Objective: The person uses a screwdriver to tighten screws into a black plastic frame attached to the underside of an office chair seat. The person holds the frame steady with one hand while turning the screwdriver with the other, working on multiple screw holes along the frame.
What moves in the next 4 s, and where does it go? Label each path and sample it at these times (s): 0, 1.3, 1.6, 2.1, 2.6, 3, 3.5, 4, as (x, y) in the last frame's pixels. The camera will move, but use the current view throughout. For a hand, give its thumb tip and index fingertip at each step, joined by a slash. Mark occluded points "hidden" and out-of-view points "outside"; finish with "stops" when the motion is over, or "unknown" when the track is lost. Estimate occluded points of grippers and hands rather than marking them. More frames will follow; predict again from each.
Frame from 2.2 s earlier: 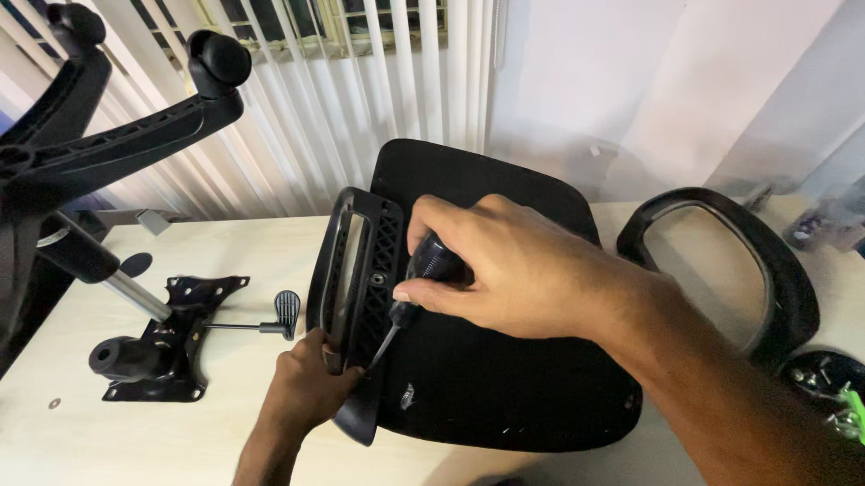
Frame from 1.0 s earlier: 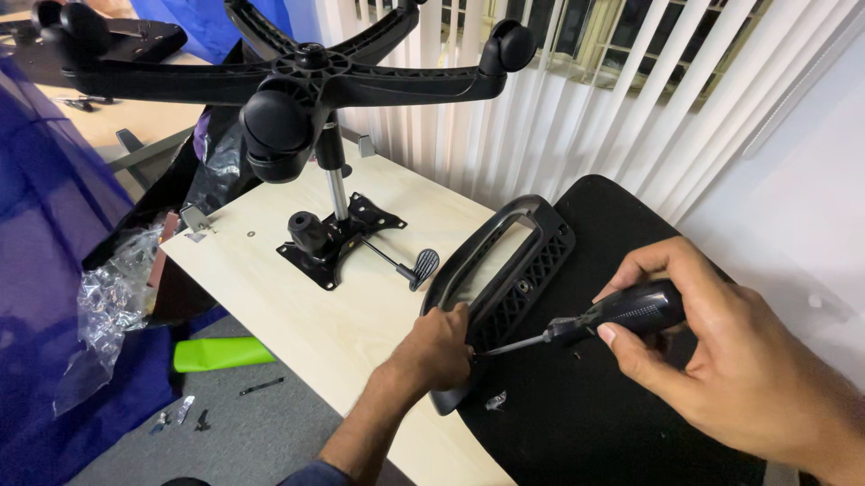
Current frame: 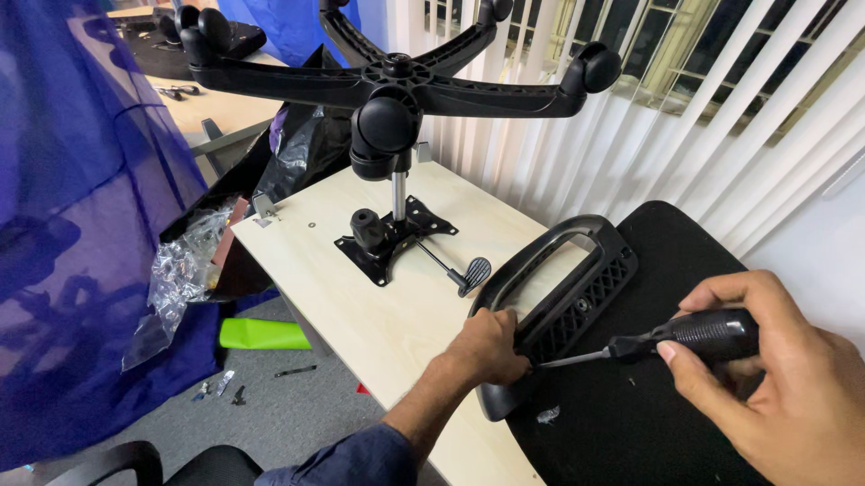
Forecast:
black-handled screwdriver: (655, 343) (651, 346) (643, 343) (656, 352) (650, 322) (655, 304) (672, 289) (685, 298)
black plastic armrest frame: (558, 308) (550, 305) (550, 303) (551, 305) (550, 295) (559, 282) (571, 275) (570, 281)
left hand: (522, 364)/(506, 332) (519, 360)/(501, 335) (520, 361)/(503, 335) (521, 361)/(500, 335) (517, 357)/(492, 335) (528, 357)/(527, 342) (523, 378)/(517, 351) (522, 380)/(520, 358)
right hand: (669, 348)/(693, 306) (679, 367)/(691, 327) (658, 360)/(671, 318) (669, 342)/(708, 346) (665, 331)/(695, 281) (629, 309)/(660, 285) (644, 301)/(660, 274) (664, 318)/(672, 275)

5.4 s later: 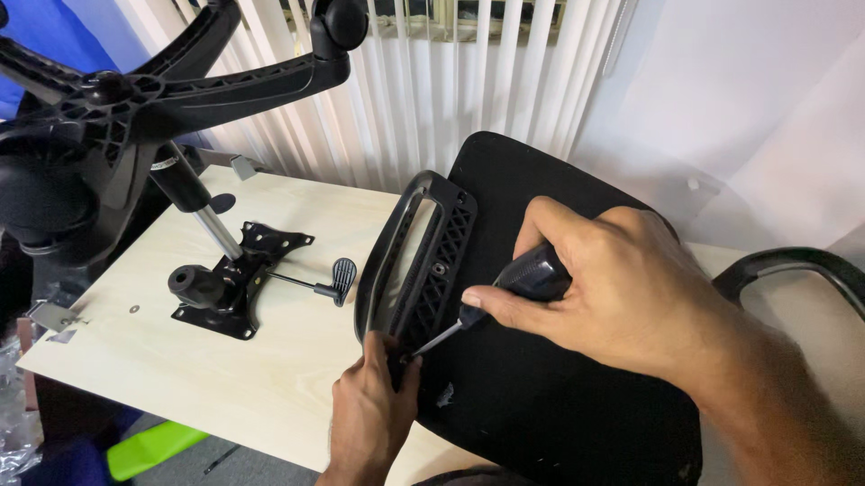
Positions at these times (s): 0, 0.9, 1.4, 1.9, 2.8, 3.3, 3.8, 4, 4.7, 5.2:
black-handled screwdriver: (493, 297) (489, 319) (480, 315) (452, 313) (447, 317) (461, 330) (476, 335) (468, 336) (469, 324) (462, 324)
black plastic armrest frame: (414, 270) (415, 291) (415, 291) (409, 294) (406, 287) (411, 284) stops
left hand: (415, 360)/(391, 342) (407, 362)/(382, 339) (407, 364)/(383, 345) (406, 366)/(384, 347) (416, 371)/(409, 364) stops
right hand: (479, 305)/(532, 283) (484, 320)/(512, 280) (483, 320)/(493, 267) (450, 324)/(459, 273) (450, 309)/(465, 260) (445, 326)/(487, 292) (467, 342)/(480, 282) (472, 347)/(470, 282) (463, 333)/(479, 287) (450, 341)/(482, 291)

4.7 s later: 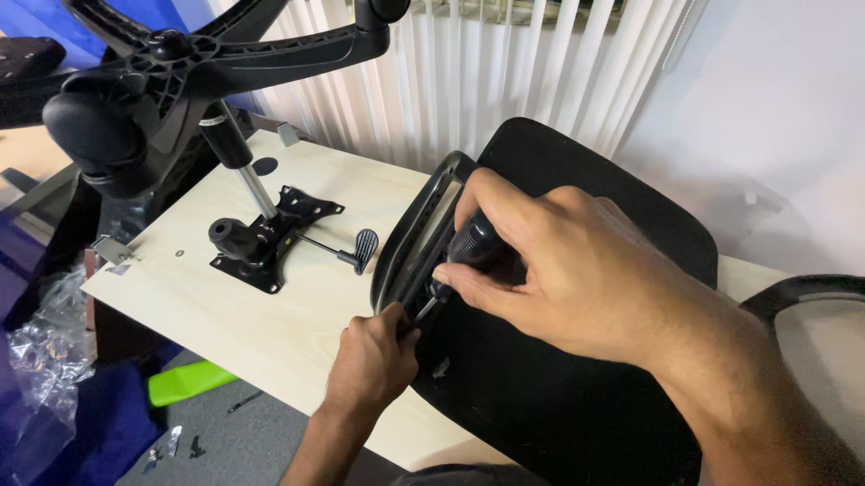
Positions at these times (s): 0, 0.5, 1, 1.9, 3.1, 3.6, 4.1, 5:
black-handled screwdriver: (453, 273) (449, 275) (435, 285) (478, 286) (469, 258) (460, 264) (451, 275) (455, 278)
left hand: (414, 331)/(407, 328) (415, 324)/(403, 325) (417, 328)/(402, 331) (425, 333)/(391, 320) (413, 325)/(410, 316) (412, 332)/(406, 331) stops
right hand: (445, 279)/(467, 240) (435, 289)/(473, 247) (421, 296)/(439, 240) (461, 284)/(519, 259) (483, 273)/(488, 209) (463, 270)/(489, 227) (460, 289)/(463, 235) (440, 287)/(474, 236)

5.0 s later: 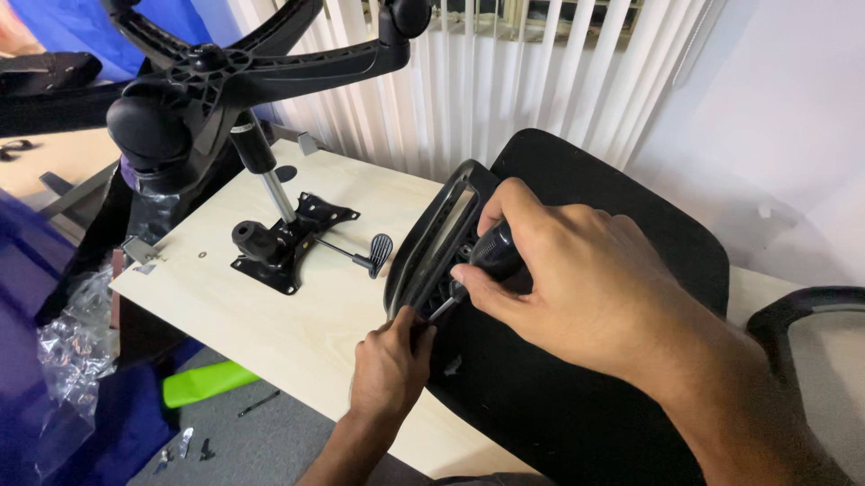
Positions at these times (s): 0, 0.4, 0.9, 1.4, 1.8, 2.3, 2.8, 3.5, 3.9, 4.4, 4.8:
black-handled screwdriver: (473, 273) (474, 263) (468, 267) (464, 263) (451, 275) (466, 271) (474, 261) (478, 257) (490, 260) (460, 270) (466, 279)
right hand: (459, 280)/(492, 235) (457, 249)/(493, 222) (462, 260)/(473, 232) (464, 264)/(472, 230) (447, 281)/(457, 256) (472, 268)/(492, 236) (494, 275)/(487, 235) (484, 277)/(484, 241) (500, 254)/(527, 210) (459, 283)/(471, 236) (456, 284)/(476, 250)

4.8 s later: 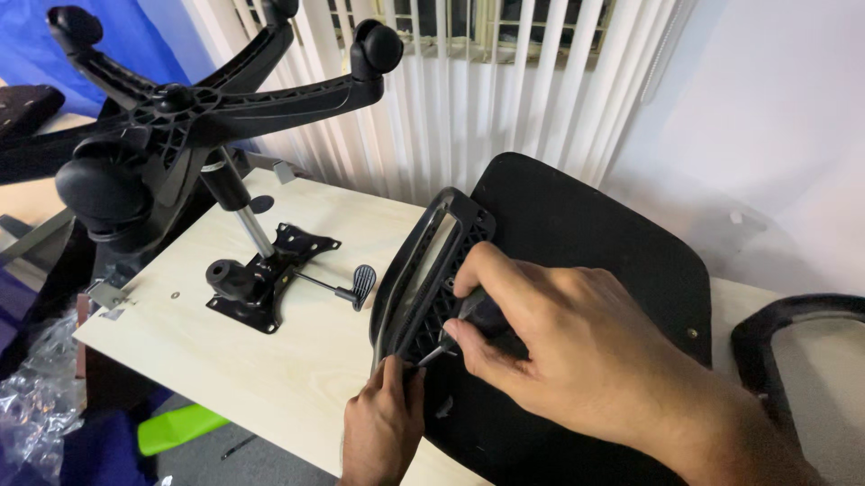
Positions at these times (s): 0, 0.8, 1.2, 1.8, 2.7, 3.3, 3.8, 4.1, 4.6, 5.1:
black-handled screwdriver: (459, 332) (488, 309) (498, 318) (756, 446) (728, 446) (575, 386) (569, 384) (556, 377) (555, 363) (541, 345)
left hand: (419, 371)/(404, 377) (429, 372)/(405, 379) (444, 384)/(410, 355) (424, 361)/(401, 321) (437, 372)/(419, 310) (427, 379)/(427, 348) (433, 382)/(430, 358) (433, 381)/(432, 362) (434, 380)/(429, 366) (436, 384)/(424, 370)
right hand: (449, 338)/(468, 300) (490, 310)/(498, 274) (498, 315)/(511, 278) (734, 446)/(726, 452) (699, 452)/(719, 468) (590, 412)/(578, 374) (582, 416)/(574, 374) (553, 400)/(562, 361) (565, 387)/(578, 351) (572, 374)/(576, 311)

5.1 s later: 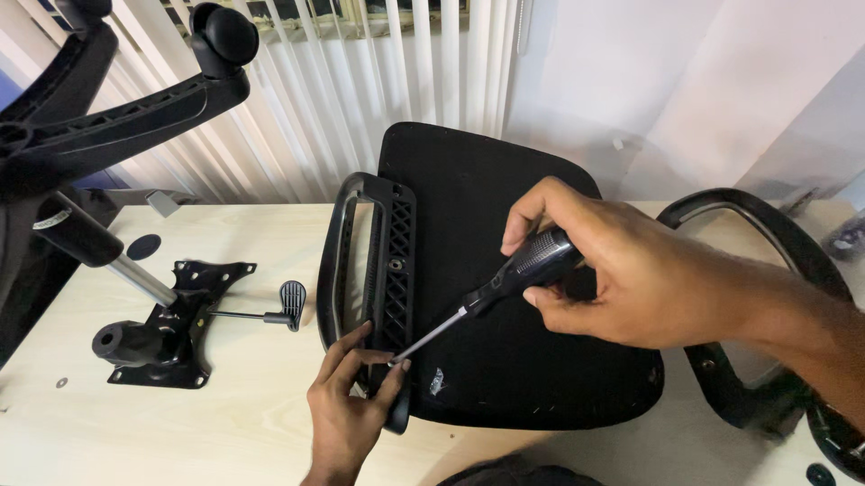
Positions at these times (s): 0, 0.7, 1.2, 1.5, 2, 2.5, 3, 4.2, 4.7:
black-handled screwdriver: (492, 292) (471, 281) (461, 283) (456, 281) (460, 283) (438, 285) (456, 288) (440, 288) (448, 301)
right hand: (526, 308)/(514, 250) (490, 287)/(484, 229) (485, 291)/(481, 239) (476, 283)/(484, 231) (467, 292)/(466, 240) (435, 295)/(438, 246) (438, 287)/(456, 256) (447, 298)/(444, 246) (435, 296)/(468, 262)

